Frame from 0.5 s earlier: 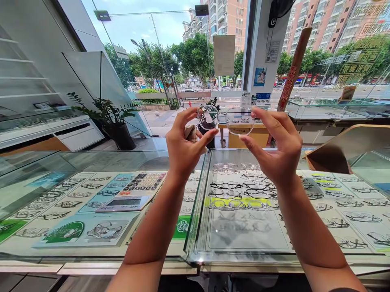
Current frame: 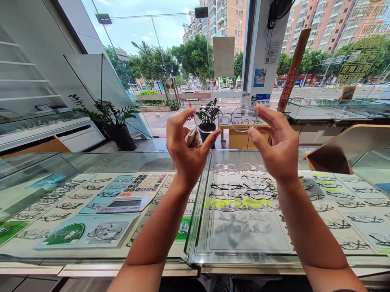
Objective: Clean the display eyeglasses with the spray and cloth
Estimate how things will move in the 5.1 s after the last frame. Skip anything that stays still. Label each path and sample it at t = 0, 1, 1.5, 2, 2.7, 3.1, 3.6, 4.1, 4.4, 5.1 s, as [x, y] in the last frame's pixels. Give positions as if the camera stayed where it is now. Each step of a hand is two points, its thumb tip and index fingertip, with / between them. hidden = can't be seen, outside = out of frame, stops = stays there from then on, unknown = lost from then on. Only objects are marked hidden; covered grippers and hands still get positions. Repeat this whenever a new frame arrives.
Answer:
clear-framed eyeglasses: [226, 118] [231, 123] [236, 123] [236, 123] [232, 123] [233, 125] [242, 120] [239, 133] [234, 131] [225, 172]
beige cleaning cloth: [193, 139] [195, 141] [198, 141] [192, 142] [194, 142] [194, 139] [209, 159] [207, 168] [208, 146] [198, 161]
left hand: [219, 134]/[197, 111] [220, 136]/[200, 110] [225, 138]/[205, 112] [229, 139]/[205, 115] [230, 137]/[204, 119] [225, 135]/[206, 118] [221, 130]/[227, 131] [230, 138]/[234, 152] [221, 152]/[214, 153] [201, 171]/[198, 172]
right hand: [253, 132]/[253, 106] [264, 123]/[262, 117] [271, 121]/[270, 118] [270, 121]/[269, 121] [265, 121]/[266, 123] [268, 121]/[267, 125] [240, 141]/[243, 130] [234, 150]/[238, 144] [235, 146]/[238, 144] [230, 180]/[229, 179]

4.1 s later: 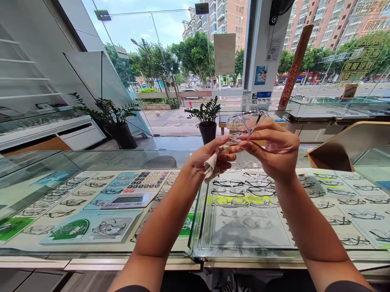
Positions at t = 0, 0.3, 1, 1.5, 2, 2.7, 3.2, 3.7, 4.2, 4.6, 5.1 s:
clear-framed eyeglasses: [243, 129] [238, 127] [227, 169] [226, 170] hidden hidden hidden hidden hidden hidden hidden
clear-framed eyeglasses: hidden hidden hidden hidden hidden [223, 166] [222, 162] [227, 133] [247, 124] [235, 138] [233, 140]
beige cleaning cloth: [211, 164] [210, 143] [201, 158] [203, 162] [209, 166] [211, 169] [212, 161] [203, 146] [211, 151] stops
left hand: [234, 134]/[237, 149] [223, 149]/[217, 150] [204, 168]/[201, 169] [204, 170]/[203, 169] [214, 169]/[211, 170] [216, 173]/[214, 170] [214, 164]/[212, 163] [217, 138]/[215, 142] [229, 143]/[226, 145] [227, 137]/[228, 139] [231, 142]/[228, 145]
right hand: [238, 146]/[242, 140] [239, 142]/[241, 140] [231, 177]/[231, 177] [232, 174]/[230, 175] [232, 165]/[234, 166] [236, 154]/[240, 155] [236, 155]/[239, 156] [231, 151]/[241, 160] [245, 125]/[244, 129] [234, 139]/[236, 147] [232, 142]/[233, 150]

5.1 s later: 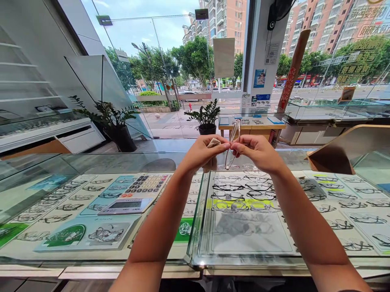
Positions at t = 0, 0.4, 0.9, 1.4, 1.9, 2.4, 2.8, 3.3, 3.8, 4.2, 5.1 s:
clear-framed eyeglasses: [233, 144] [232, 143] [229, 139] [229, 140] [228, 136] [230, 134] [232, 134] [215, 131] [228, 132] [228, 133] [246, 125]
beige cleaning cloth: [211, 154] [211, 154] [212, 151] [211, 152] [211, 152] [213, 151] [216, 152] [206, 144] [215, 151] [214, 152] hidden
left hand: [231, 146]/[228, 148] [230, 146]/[228, 149] [229, 140]/[225, 143] [231, 143]/[225, 145] [229, 140]/[224, 144] [231, 141]/[225, 144] [234, 141]/[228, 144] [215, 127]/[213, 130] [230, 139]/[227, 140] [228, 139]/[227, 140] [183, 158]/[183, 152]
right hand: [232, 146]/[233, 154] [230, 148]/[232, 151] [230, 146]/[229, 141] [230, 146]/[229, 142] [236, 140]/[234, 134] [260, 125]/[271, 116] [243, 136]/[256, 114] [246, 142]/[242, 125] [224, 149]/[223, 137] [223, 149]/[223, 137] [243, 136]/[239, 128]

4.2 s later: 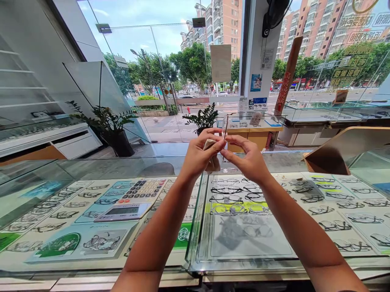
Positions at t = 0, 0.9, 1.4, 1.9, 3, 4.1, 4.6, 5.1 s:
clear-framed eyeglasses: [225, 136] [242, 129] [239, 131] [240, 134] [225, 146] [240, 137] stops
beige cleaning cloth: [211, 156] hidden hidden [196, 177] hidden hidden hidden hidden
small spray bottle: hidden [191, 169] [189, 168] [192, 164] [205, 143] [201, 141] [197, 164] [196, 168]
left hand: [225, 142]/[224, 144] [182, 161]/[181, 156] [197, 169]/[194, 168] [202, 164]/[197, 161] [209, 133]/[211, 159] [208, 140]/[204, 145] [202, 169]/[198, 168] [201, 174]/[196, 172]
right hand: [221, 153]/[220, 140] [239, 139]/[236, 132] [236, 141]/[232, 135] [236, 141]/[232, 137] [229, 153]/[226, 156] [242, 133]/[237, 136] stops

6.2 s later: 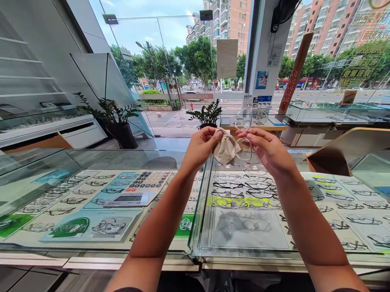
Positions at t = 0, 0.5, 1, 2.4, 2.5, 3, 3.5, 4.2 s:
beige cleaning cloth: [226, 148] [223, 155] [227, 159] [238, 154] [236, 154] [239, 152] [236, 157] [240, 153]
left hand: [226, 133]/[221, 136] [226, 135]/[224, 139] [234, 139]/[230, 145] [243, 148]/[242, 146] [243, 148]/[243, 142] [238, 140]/[243, 140] [244, 150]/[246, 146] [246, 148]/[246, 139]

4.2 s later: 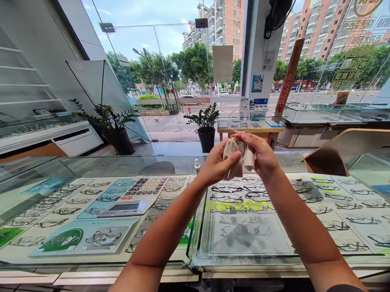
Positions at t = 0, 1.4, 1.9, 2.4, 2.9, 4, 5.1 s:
left hand: [243, 152]/[243, 143] [236, 145]/[237, 142] [241, 152]/[240, 141] [242, 155]/[244, 143] [234, 143]/[240, 142] [239, 151]/[240, 141] [237, 147]/[239, 142]

